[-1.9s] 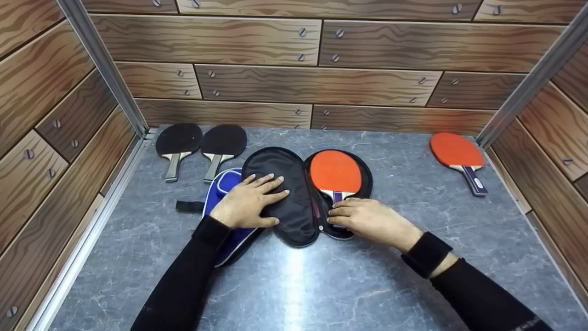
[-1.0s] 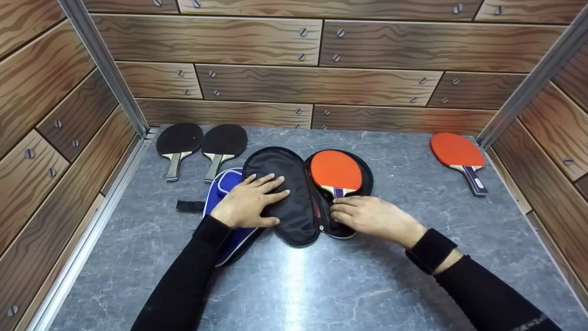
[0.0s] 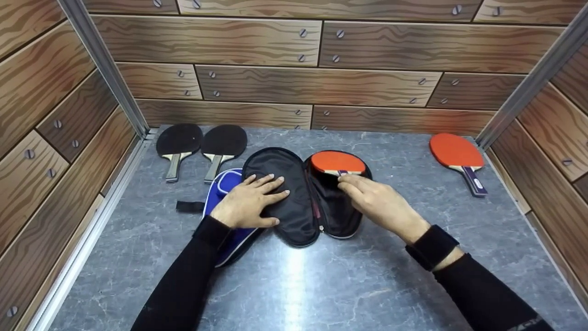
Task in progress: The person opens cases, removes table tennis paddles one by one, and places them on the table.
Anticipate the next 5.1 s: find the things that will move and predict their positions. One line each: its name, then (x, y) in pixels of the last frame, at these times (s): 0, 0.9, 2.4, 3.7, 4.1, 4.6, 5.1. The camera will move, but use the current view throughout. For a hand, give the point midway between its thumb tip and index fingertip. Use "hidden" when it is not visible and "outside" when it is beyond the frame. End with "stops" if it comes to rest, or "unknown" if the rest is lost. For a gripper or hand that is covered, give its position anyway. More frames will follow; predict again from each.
red table tennis paddle: (339, 165) (349, 150) (397, 146) (408, 156) stops
right hand: (353, 193) (381, 169) (423, 162) (420, 184) stops

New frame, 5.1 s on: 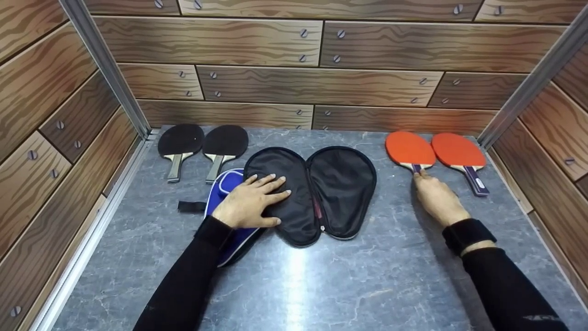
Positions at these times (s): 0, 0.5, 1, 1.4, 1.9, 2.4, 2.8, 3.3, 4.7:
maroon paddle case with black lining: (312, 194) (312, 194) (312, 194) (312, 194) (313, 192) (315, 191) (317, 190) (323, 190) (331, 193)
left hand: (293, 210) (293, 210) (293, 214) (292, 215) (294, 206) (300, 194) (305, 178) (313, 168) (353, 182)
right hand: (421, 185) (396, 180) (367, 194) (361, 208) (361, 211) (359, 212) (355, 213) (356, 213) (378, 207)

